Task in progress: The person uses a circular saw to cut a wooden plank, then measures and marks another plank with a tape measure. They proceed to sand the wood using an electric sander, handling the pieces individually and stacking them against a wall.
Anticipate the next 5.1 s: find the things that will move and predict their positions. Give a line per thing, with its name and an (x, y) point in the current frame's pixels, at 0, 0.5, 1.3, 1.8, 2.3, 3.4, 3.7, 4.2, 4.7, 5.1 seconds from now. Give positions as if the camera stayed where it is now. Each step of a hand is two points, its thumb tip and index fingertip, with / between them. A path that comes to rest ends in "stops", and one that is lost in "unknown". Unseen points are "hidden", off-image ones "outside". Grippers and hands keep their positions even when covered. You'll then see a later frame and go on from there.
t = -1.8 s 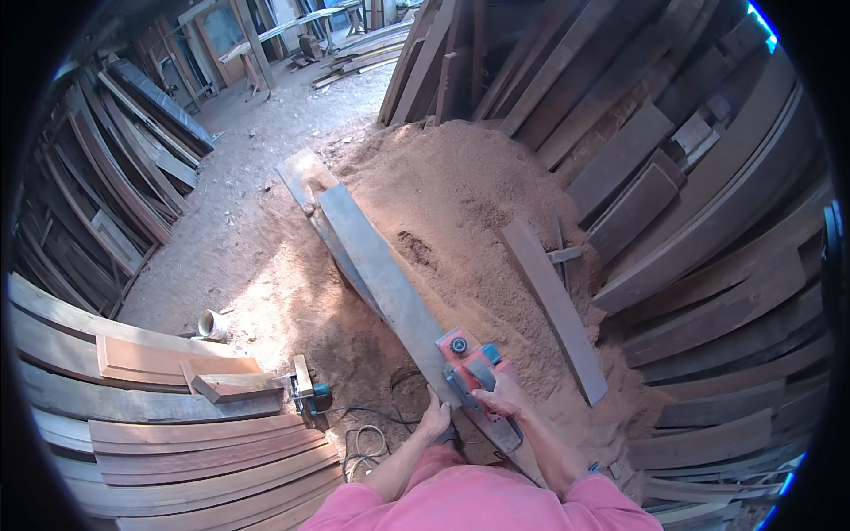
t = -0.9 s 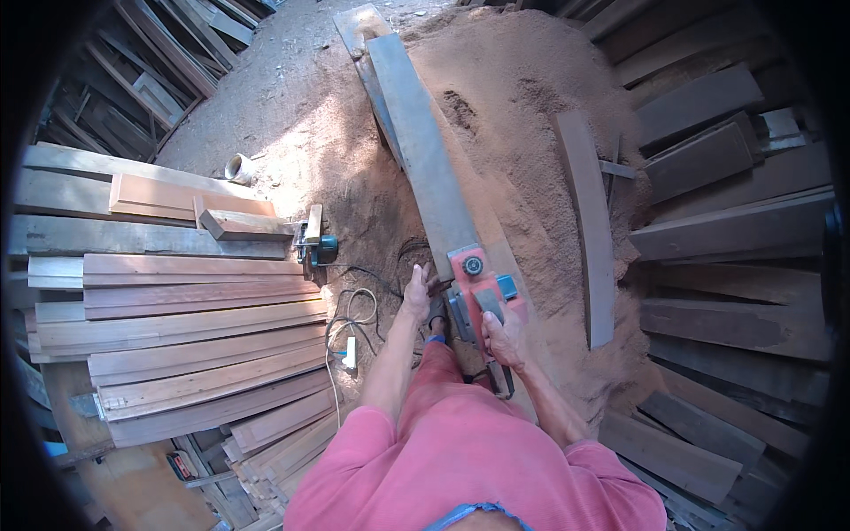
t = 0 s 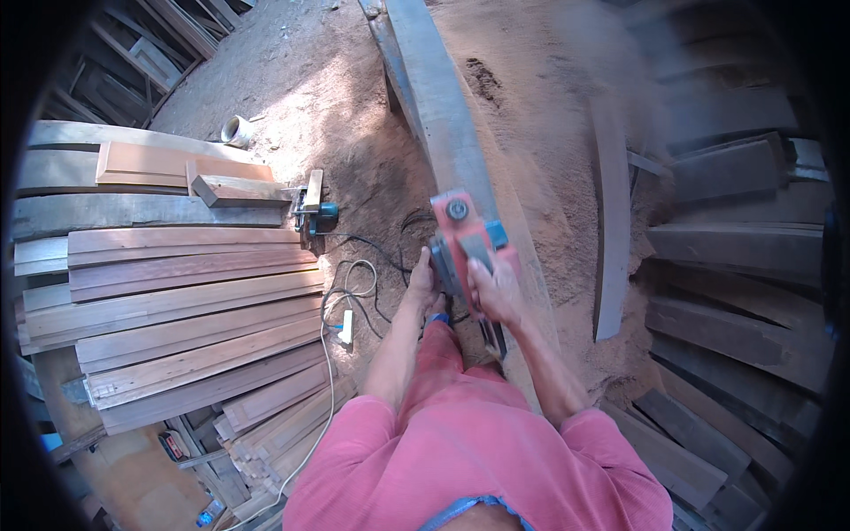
red and teal electric planer: (471, 256) (445, 163) (499, 279) (448, 88) (497, 235) (476, 135) (521, 278) (456, 85) (443, 54) (481, 214)
long thick wooden plank: (446, 119) (438, 102) (450, 126) (444, 114) (444, 124) (454, 114) (448, 126) (435, 91) (435, 92) (444, 106)
left hand: (422, 247)/(453, 249) (431, 249)/(458, 254) (433, 231)/(455, 226) (453, 230)/(451, 225) (435, 220)/(457, 215) (447, 220)/(448, 222) (436, 217)/(450, 216) (441, 214)/(447, 218) (448, 223)/(444, 220) (416, 239)/(435, 238)
right hand: (471, 262)/(471, 271) (443, 148)/(443, 160) (501, 296)/(499, 293) (442, 62)/(439, 77) (499, 240)/(497, 239) (474, 119)/(469, 131) (523, 295)/(521, 288) (455, 69)/(457, 87) (443, 32)/(436, 40) (477, 221)/(476, 227)

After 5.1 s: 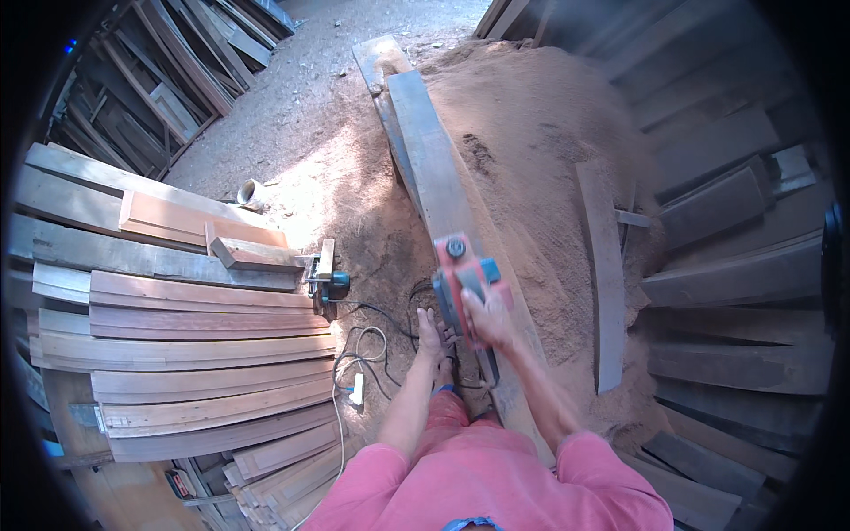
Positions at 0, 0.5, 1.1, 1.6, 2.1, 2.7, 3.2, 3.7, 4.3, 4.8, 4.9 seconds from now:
red and teal electric planer: (467, 287) (448, 258) (407, 126) (469, 290) (465, 257) (483, 267) (470, 237) (444, 153) (476, 315) (466, 191) (483, 205)
left hand: (415, 308)/(433, 307) (424, 301)/(448, 296) (445, 297)/(444, 293) (424, 299)/(435, 299) (432, 291)/(452, 284) (441, 289)/(446, 290) (435, 292)/(444, 291) (440, 290)/(440, 287) (416, 290)/(431, 291) (464, 300)/(451, 298) (456, 301)/(452, 296)
right hand: (463, 293)/(463, 298) (442, 262)/(449, 266) (402, 106)/(404, 119) (471, 294)/(473, 300) (463, 253)/(471, 249) (484, 272)/(491, 260) (470, 236)/(473, 245) (439, 138)/(439, 153) (475, 339)/(487, 311) (468, 179)/(467, 184) (491, 194)/(482, 198)

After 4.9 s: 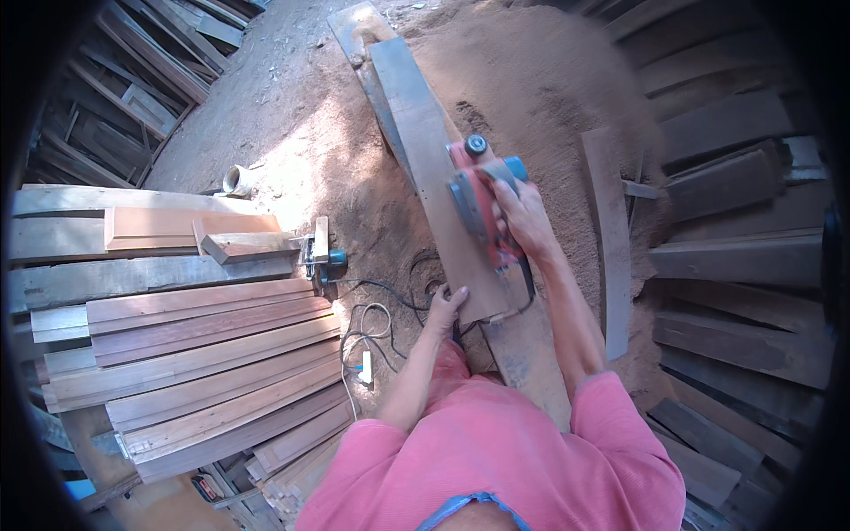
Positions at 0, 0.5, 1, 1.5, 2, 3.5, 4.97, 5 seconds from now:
red and teal electric planer: (487, 196) (540, 305) (538, 321) (535, 320) (536, 322) (557, 313) (491, 335) (490, 338)
long thick wooden plank: (433, 166) (409, 173) (399, 113) (395, 107) (396, 106) (430, 179) stops
left hand: (462, 288)/(457, 281) (373, 297)/(416, 276) (296, 231)/(354, 162) (309, 227)/(378, 157) (350, 212)/(423, 148) (445, 287)/(456, 282) (426, 287)/(447, 280) (425, 286)/(446, 280)
right hand: (496, 185)/(485, 186) (538, 304)/(540, 292) (528, 330)/(535, 317) (529, 329)/(532, 324) (530, 330)/(531, 330) (563, 323)/(557, 330) (494, 361)/(492, 345) (492, 361)/(492, 345)

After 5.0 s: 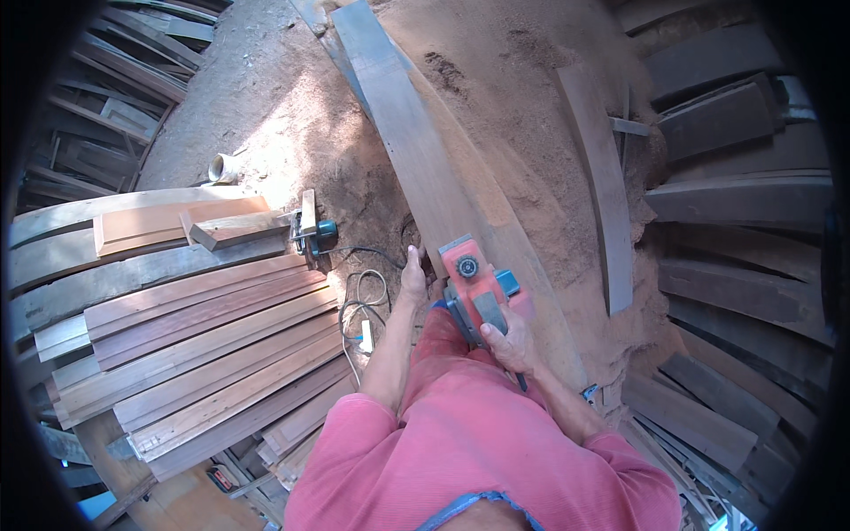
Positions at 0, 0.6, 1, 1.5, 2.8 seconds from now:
red and teal electric planer: (479, 296) (426, 160) (453, 302) (395, 154) (400, 97)
long thick wooden plank: (413, 139) (413, 131) (411, 137) (403, 123) (409, 125)
left hand: (411, 247)/(434, 239) (412, 253)/(442, 256) (404, 250)/(437, 254) (407, 251)/(441, 256) (427, 251)/(438, 246)
right hand: (482, 320)/(483, 304) (415, 143)/(419, 161) (454, 328)/(461, 320) (379, 141)/(397, 145) (387, 73)/(397, 98)

